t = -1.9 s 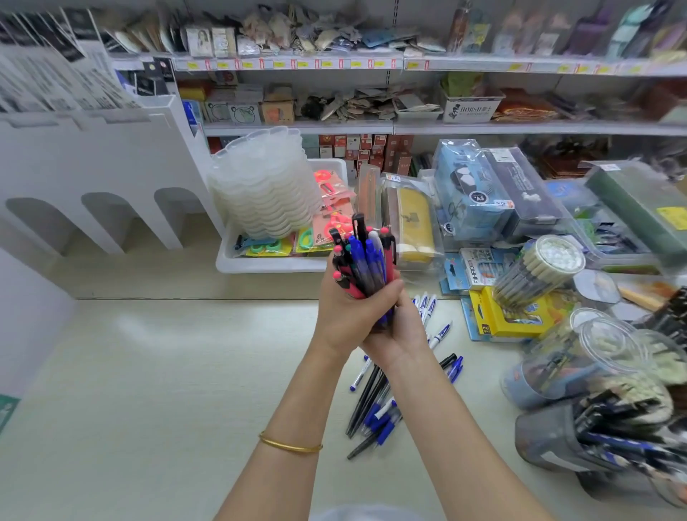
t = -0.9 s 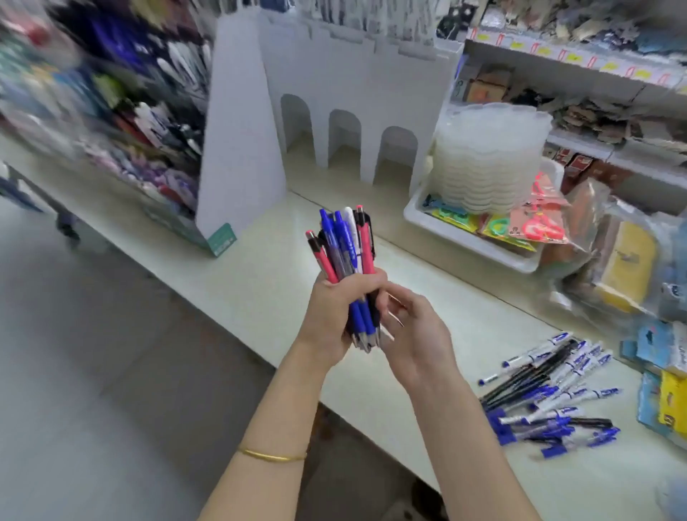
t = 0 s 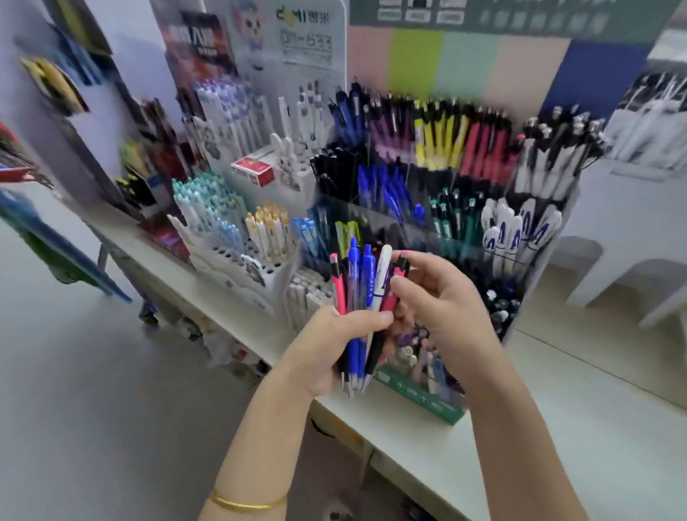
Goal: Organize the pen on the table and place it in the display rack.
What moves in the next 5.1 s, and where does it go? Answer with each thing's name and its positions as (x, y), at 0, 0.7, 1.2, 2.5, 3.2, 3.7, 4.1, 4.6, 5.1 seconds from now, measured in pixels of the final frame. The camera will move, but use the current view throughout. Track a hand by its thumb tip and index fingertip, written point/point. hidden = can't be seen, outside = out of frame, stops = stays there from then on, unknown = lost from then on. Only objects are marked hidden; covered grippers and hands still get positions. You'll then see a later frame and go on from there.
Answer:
bunch of mixed-color pens: (357, 306) (379, 188) (408, 172) (397, 181) (343, 177) (345, 167) (341, 171) (336, 168) (348, 175)
pair of pink and black pens: (389, 306) (409, 196) (490, 96) (463, 110) hidden hidden hidden hidden hidden
few translucent blue pens: (357, 301) (380, 189) (410, 167) (401, 171) (365, 188) (396, 163) (413, 163) (393, 188) hidden
white pen with blue clip: (380, 285) (400, 189) (430, 165) (427, 151) (369, 163) (361, 164) (354, 184) (353, 175) (368, 183)
pair of black pens: hidden hidden hidden hidden hidden hidden hidden (345, 159) (362, 165)
pair of teal and black pens: hidden hidden hidden hidden hidden hidden hidden (337, 162) (352, 169)
left hand: (393, 321)/(401, 311) (402, 207)/(408, 191) (423, 190)/(418, 190) (422, 202)/(421, 186) (370, 175)/(375, 194) (368, 170)/(364, 172) (357, 179)/(360, 179) (363, 172)/(368, 170) (364, 184)/(390, 182)
right hand: (391, 277)/(388, 252) (425, 161)/(423, 177) (501, 76)/(511, 66) (397, 138)/(403, 123) (383, 167)/(387, 154) (416, 130)/(420, 128) (416, 135)/(424, 129) (397, 196)/(404, 182) (374, 146)/(375, 149)

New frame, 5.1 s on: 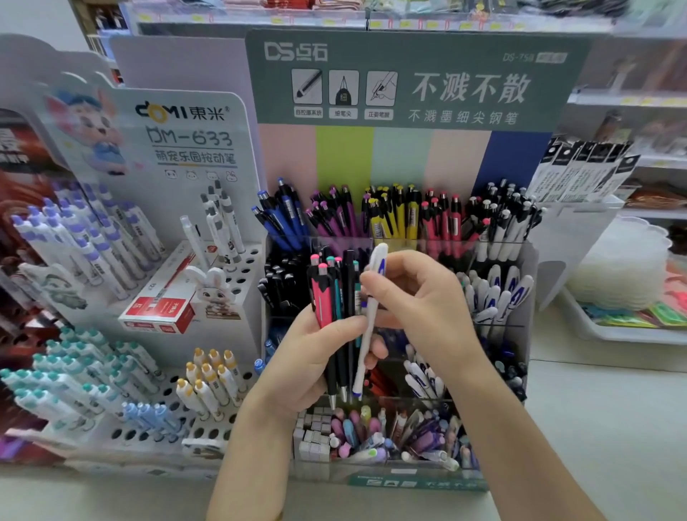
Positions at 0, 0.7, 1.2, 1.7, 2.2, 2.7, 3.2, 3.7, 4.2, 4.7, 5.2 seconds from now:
bunch of mixed-color pens: (335, 306) (375, 300) (399, 298) (394, 320) (390, 323) (383, 333) (332, 344) (260, 358) (236, 364) (243, 355) (288, 343)
white pen with blue clip: (369, 314) (473, 294) (506, 322) (441, 368) hidden hidden hidden hidden hidden hidden hidden
pair of black pens: (349, 290) (393, 285) (408, 286) (406, 310) (411, 316) (416, 315) (381, 286) (354, 251) (291, 268) (276, 289) hidden
pair of teal and black pens: (337, 299) (401, 290) (420, 293) (418, 323) (421, 334) (392, 333) (341, 344) (274, 353) (248, 358) (257, 347) (304, 341)
left hand: (368, 317)/(386, 299) (397, 311)/(402, 293) (424, 302)/(433, 306) (423, 332)/(429, 310) (424, 336)/(433, 314) (417, 359)/(420, 346) (363, 366)/(367, 355) (298, 384)/(303, 359) (268, 386)/(292, 328) (275, 366)/(292, 331) (331, 360)/(335, 350)
right hand: (364, 270)/(366, 273) (495, 258)/(498, 229) (521, 303)/(529, 269) (453, 362)/(439, 357) (417, 283)/(414, 282) (396, 283)/(391, 290) (385, 236)/(389, 246) (376, 203)/(383, 207) (282, 261)/(290, 256) (292, 282)/(286, 254) (303, 315)/(290, 282)

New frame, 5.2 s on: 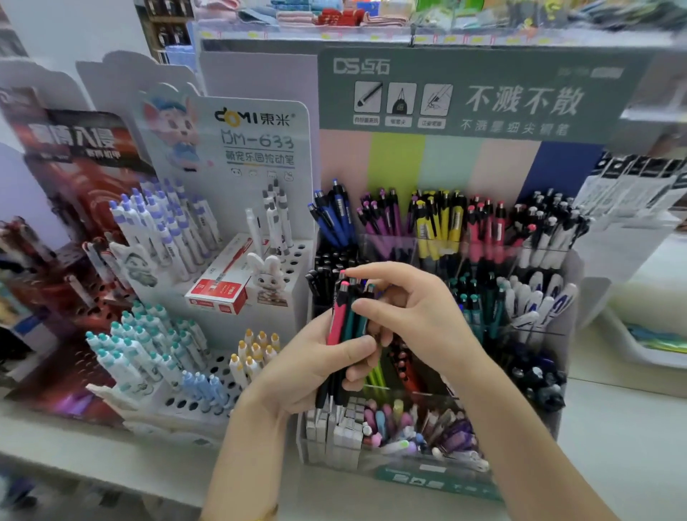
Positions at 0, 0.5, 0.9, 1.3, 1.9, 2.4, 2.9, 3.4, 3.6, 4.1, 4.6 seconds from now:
bunch of mixed-color pens: (339, 325) (437, 314) (427, 301) (433, 303) (430, 301) (427, 302) (422, 300) (420, 295) (423, 294) (451, 295) (484, 264)
pair of teal and black pens: (354, 324) (458, 334) (532, 284) (495, 296) (487, 295) (487, 304) (484, 300) hidden hidden hidden hidden
left hand: (378, 344)/(381, 335) (470, 319)/(484, 323) (448, 297)/(455, 309) (460, 312)/(468, 308) (457, 313)/(459, 311) (454, 310)/(459, 307) (449, 307)/(455, 305) (449, 301)/(451, 299) (449, 301)/(455, 300) (482, 308)/(482, 312) (502, 301)/(503, 286)
right hand: (354, 301)/(345, 270) (465, 300)/(463, 294) (547, 262)/(546, 255) (493, 274)/(494, 259) (495, 270)/(501, 262) (492, 286)/(487, 272) (498, 282)/(490, 264) (465, 293)/(469, 283) (466, 295)/(474, 275) (485, 256)/(475, 240) (483, 253)/(488, 254)

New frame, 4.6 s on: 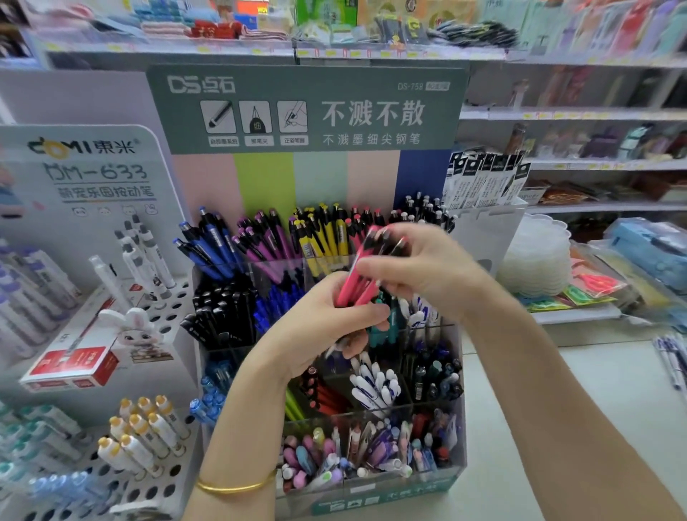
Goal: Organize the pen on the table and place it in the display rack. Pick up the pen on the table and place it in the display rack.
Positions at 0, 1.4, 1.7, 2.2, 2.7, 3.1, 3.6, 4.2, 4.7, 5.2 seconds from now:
bunch of mixed-color pens: (360, 279) (364, 245) (361, 242) (377, 240) hidden hidden hidden hidden hidden hidden
bunch of mostly white pens: (673, 363) (673, 363) (673, 363) (673, 363) (673, 363) (673, 363) (686, 372) (666, 360) (666, 357) (671, 356)
left hand: (386, 310)/(386, 294) (338, 277)/(346, 266) (340, 277)/(348, 267) (423, 305)/(433, 296) outside outside outside/(679, 378) (684, 383)/(651, 358) outside/(651, 346) outside/(661, 352)
right hand: (358, 268)/(364, 268) (358, 228)/(377, 195) (366, 216)/(372, 201) (487, 233)/(470, 217) outside outside outside outside outside outside

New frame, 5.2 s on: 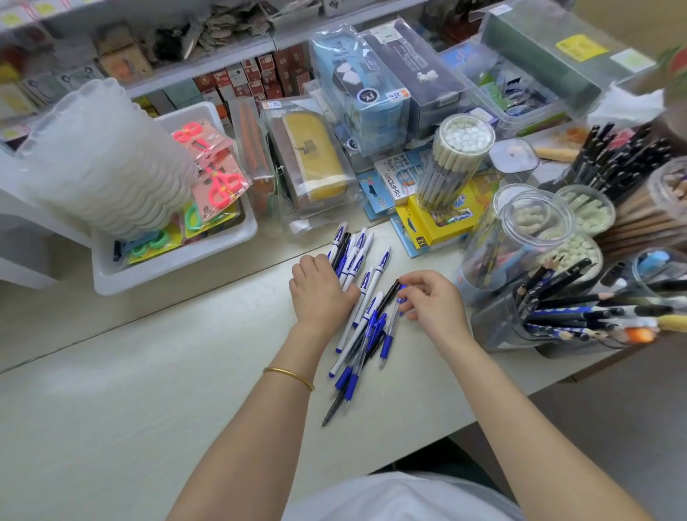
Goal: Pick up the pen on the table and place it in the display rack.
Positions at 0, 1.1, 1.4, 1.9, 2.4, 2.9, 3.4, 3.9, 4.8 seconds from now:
bunch of mostly white pens: (346, 261) (324, 266) (293, 257) (247, 253) (201, 239) (212, 232) (229, 265) (256, 322) (236, 325)
slim black pen: hidden (314, 363) (314, 363) (325, 359) (314, 377) stops
left hand: (350, 277)/(324, 263) (325, 289)/(312, 284) (302, 279)/(293, 268) (264, 270)/(252, 254) (229, 245)/(218, 233) (249, 256)/(220, 226) (257, 281)/(242, 272) (275, 326)/(272, 320) (258, 322)/(250, 296)
right hand: (412, 292)/(401, 282) (403, 298)/(390, 288) (352, 313)/(328, 312) (349, 323)/(332, 326) (302, 310)/(274, 330) (266, 284)/(243, 286) (276, 289)/(243, 252) (254, 341)/(243, 319) (224, 330)/(215, 311)

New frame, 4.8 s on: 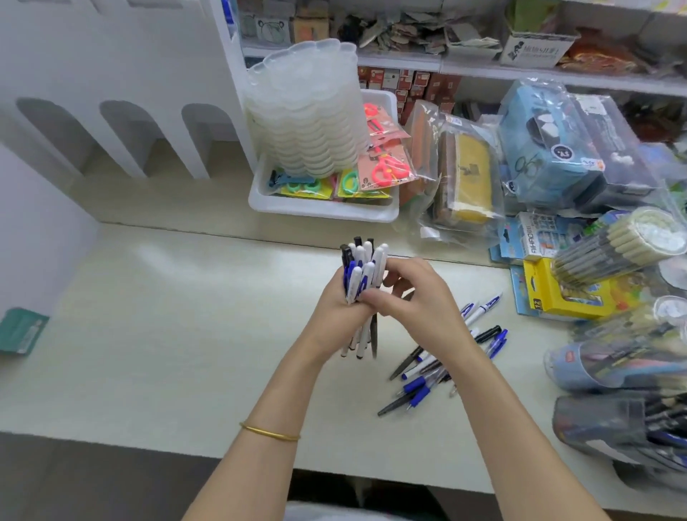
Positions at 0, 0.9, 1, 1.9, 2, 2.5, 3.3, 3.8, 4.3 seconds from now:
bunch of mostly white pens: (362, 288) outside outside outside outside outside outside outside outside
left hand: (384, 296)/(387, 270) outside outside outside outside outside outside outside outside
right hand: (362, 288)/(364, 268) outside outside outside outside outside outside outside outside

